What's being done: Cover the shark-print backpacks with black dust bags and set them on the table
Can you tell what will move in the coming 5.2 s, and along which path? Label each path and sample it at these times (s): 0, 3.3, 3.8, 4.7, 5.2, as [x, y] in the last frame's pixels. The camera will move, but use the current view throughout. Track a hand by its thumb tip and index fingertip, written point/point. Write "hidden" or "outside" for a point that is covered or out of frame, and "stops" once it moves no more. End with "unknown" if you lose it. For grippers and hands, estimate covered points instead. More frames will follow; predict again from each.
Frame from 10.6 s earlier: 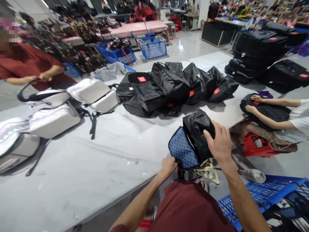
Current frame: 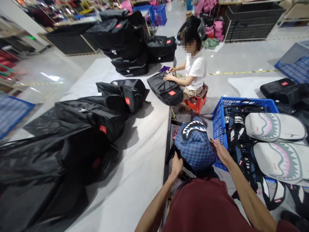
blue checkered shark backpack with black lining: [84, 119] [84, 119] [107, 137] [149, 170] [154, 172]
left hand: [183, 160]/[182, 151] [157, 153]/[152, 149] unknown

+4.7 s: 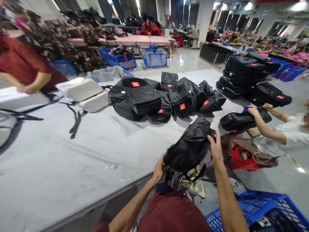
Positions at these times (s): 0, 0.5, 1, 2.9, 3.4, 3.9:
blue checkered shark backpack with black lining: [189, 147] [195, 154] [192, 162] [240, 168] [233, 191] [239, 189]
left hand: [169, 162]/[168, 153] [185, 166]/[175, 149] [168, 163]/[172, 142] [234, 165]/[226, 164] [237, 169]/[223, 170] [236, 165]/[223, 168]
right hand: [208, 135]/[213, 130] [203, 157]/[200, 158] [206, 170]/[215, 164] unknown

